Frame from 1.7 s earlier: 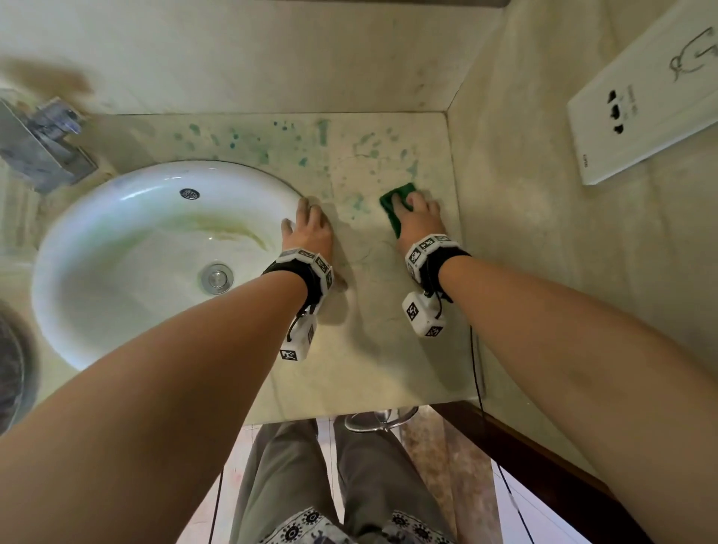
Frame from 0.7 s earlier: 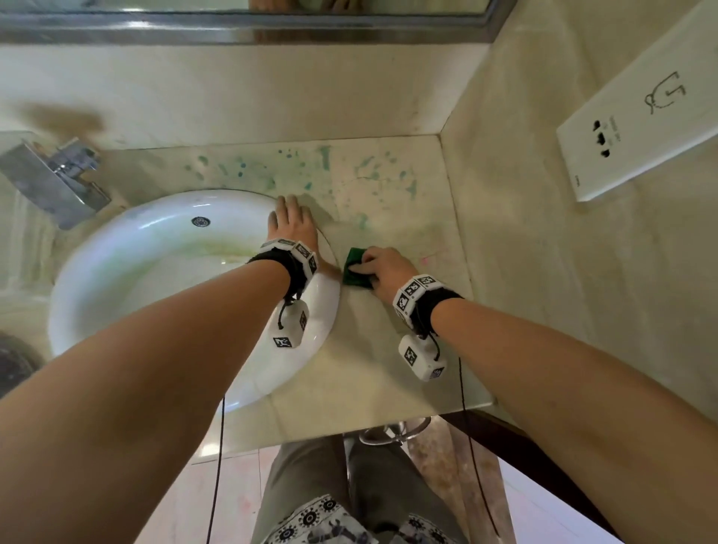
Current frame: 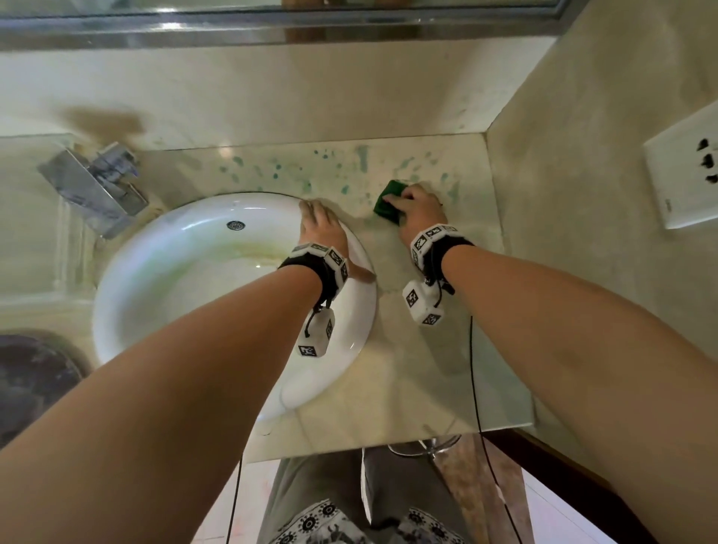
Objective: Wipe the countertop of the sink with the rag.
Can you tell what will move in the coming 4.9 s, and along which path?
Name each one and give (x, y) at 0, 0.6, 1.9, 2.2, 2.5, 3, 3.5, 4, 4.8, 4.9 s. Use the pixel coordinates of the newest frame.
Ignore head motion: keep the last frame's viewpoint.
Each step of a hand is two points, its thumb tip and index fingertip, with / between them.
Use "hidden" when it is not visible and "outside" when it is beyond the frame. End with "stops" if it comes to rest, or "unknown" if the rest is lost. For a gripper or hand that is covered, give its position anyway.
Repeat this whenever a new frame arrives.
green rag: (392, 201) (372, 236) (474, 210) (469, 182) (428, 199) (459, 171) (390, 228) (409, 208) (414, 154) (402, 158)
left hand: (384, 274)/(323, 208) (385, 275)/(321, 211) (381, 277)/(321, 205) (376, 277)/(320, 207) (381, 277)/(320, 206) (377, 279)/(320, 207) (379, 277)/(319, 205) (358, 238)/(294, 206) (356, 238)/(304, 199) (356, 238)/(304, 199)
right hand: (404, 215)/(388, 200) (370, 241)/(376, 245) (468, 230)/(477, 203) (454, 204)/(469, 179) (439, 220)/(429, 195) (456, 198)/(461, 168) (407, 246)/(383, 225) (424, 223)/(413, 202) (417, 176)/(418, 146) (412, 178)/(405, 151)

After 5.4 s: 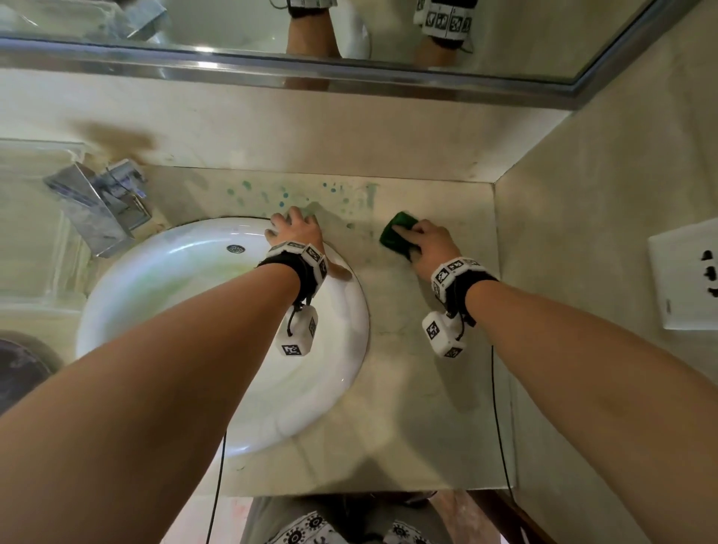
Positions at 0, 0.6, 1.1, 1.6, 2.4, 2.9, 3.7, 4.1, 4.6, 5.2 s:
green rag: (399, 233) (385, 216) (456, 186) (382, 200) (363, 237) (351, 205) (387, 222) (386, 228) (337, 198) (386, 207)
left hand: (353, 277)/(307, 230) (354, 277)/(307, 229) (351, 276)/(305, 229) (354, 277)/(306, 229) (338, 262)/(290, 221) (332, 256)/(276, 222) (331, 258)/(281, 220) (331, 258)/(281, 219) (331, 259)/(281, 220) (325, 255)/(278, 228)
right hand: (410, 250)/(396, 231) (398, 235)/(383, 209) (431, 210)/(448, 194) (392, 224)/(382, 192) (372, 257)/(363, 227) (362, 229)/(349, 198) (399, 222)/(400, 205) (383, 240)/(388, 213) (333, 236)/(330, 193) (389, 242)/(383, 200)

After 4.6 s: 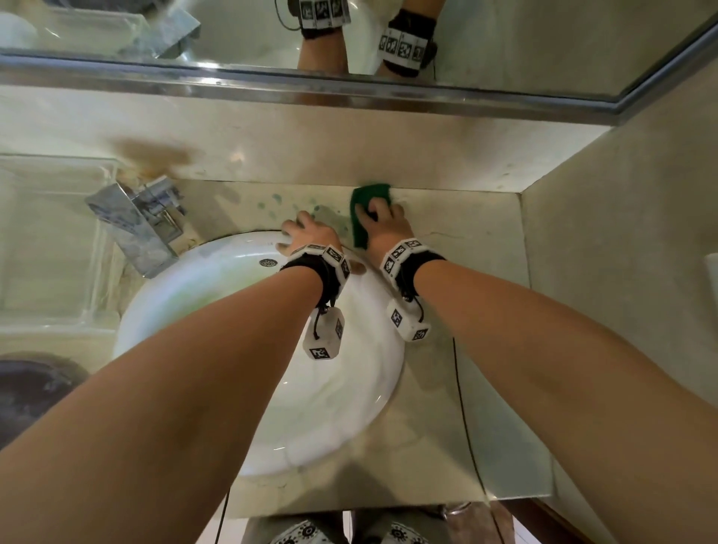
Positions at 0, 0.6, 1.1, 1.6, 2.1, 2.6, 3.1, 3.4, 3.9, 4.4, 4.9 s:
green rag: (368, 210) (416, 219) (364, 221) (377, 217) (345, 209) (370, 206) (333, 203) (288, 198) (279, 198) (266, 198) (253, 197)
left hand: (366, 272)/(313, 233) (361, 269)/(311, 241) (318, 251)/(275, 234) (320, 253)/(276, 235) (319, 252)/(277, 232) (317, 253)/(277, 237) (271, 244)/(239, 229) (272, 244)/(243, 227) (269, 259)/(239, 238) (186, 283)/(165, 273) (170, 289)/(155, 272)
right hand: (364, 248)/(361, 205) (420, 253)/(413, 212) (366, 244)/(356, 215) (383, 238)/(376, 208) (345, 223)/(339, 201) (373, 218)/(366, 199) (335, 228)/(325, 197) (298, 225)/(279, 192) (295, 223)/(272, 197) (279, 227)/(258, 197) (270, 223)/(248, 194)

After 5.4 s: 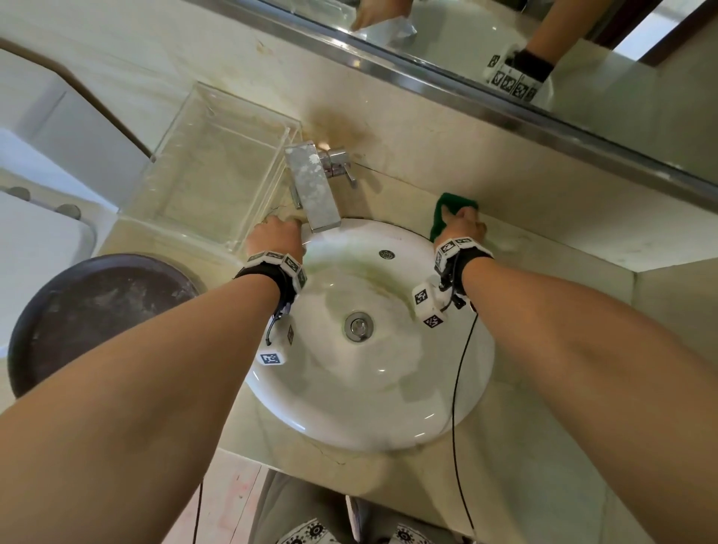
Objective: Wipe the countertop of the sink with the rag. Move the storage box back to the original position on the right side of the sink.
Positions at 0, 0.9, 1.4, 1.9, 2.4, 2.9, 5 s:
green rag: (450, 211) (461, 227) (492, 253) (447, 218) (433, 210) (435, 217) (435, 217)
left hand: (299, 245)/(291, 227) (380, 276)/(380, 248) (440, 266)/(419, 240) (435, 261)/(414, 234) (418, 247)/(401, 223) (423, 251)/(415, 223) (173, 163)/(161, 196)
right hand: (441, 237)/(445, 206) (452, 241)/(453, 225) (485, 274)/(486, 250) (445, 239)/(443, 224) (437, 236)/(434, 219) (459, 255)/(449, 257) (238, 150)/(266, 187)

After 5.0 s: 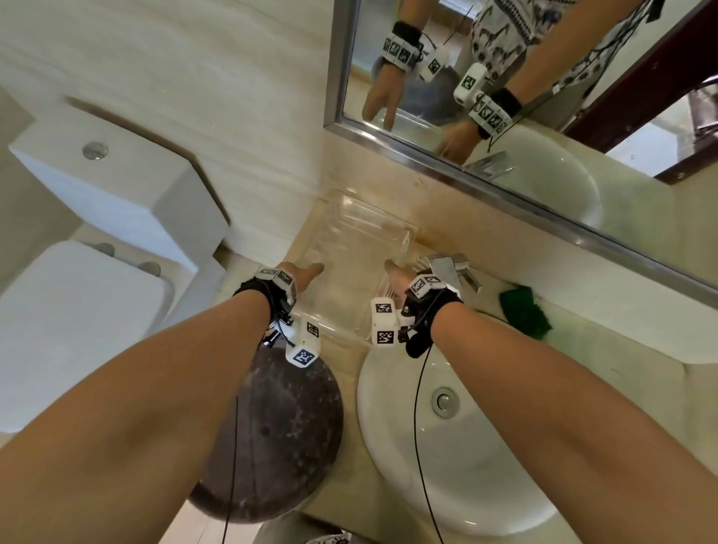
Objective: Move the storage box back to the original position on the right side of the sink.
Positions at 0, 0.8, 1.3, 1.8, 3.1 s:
clear plastic storage box: (348, 267) (341, 255) (498, 318) outside (705, 404)
left hand: (326, 263)/(297, 284) (268, 252)/(275, 282) (452, 316)/(367, 319) outside/(664, 420) outside/(676, 383)
right hand: (388, 259)/(395, 283) (395, 249)/(374, 275) (621, 361)/(552, 361) outside outside

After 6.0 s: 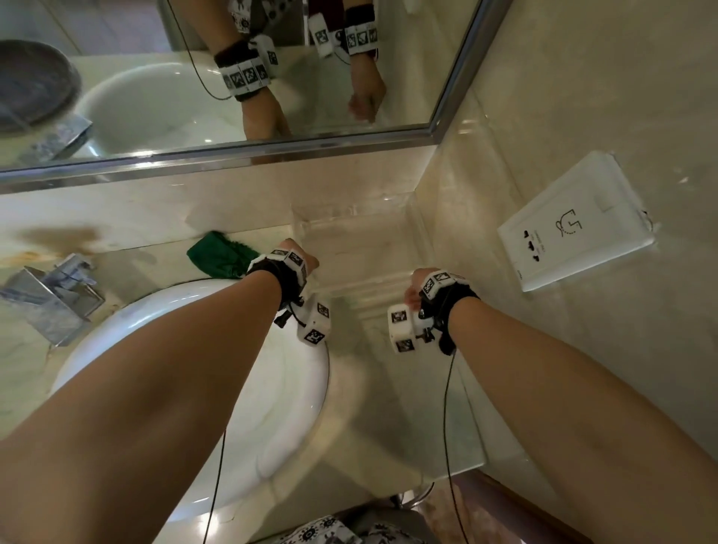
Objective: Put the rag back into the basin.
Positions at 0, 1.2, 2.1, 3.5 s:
green rag: (222, 256) (215, 253) (121, 270) outside
clear plastic storage box: (361, 260) (369, 241) stops
left hand: (318, 261)/(300, 259) (210, 267)/(200, 232) (112, 250)/(122, 235) outside
right hand: (402, 298)/(410, 297) (220, 263)/(235, 255) (131, 270)/(137, 236) outside

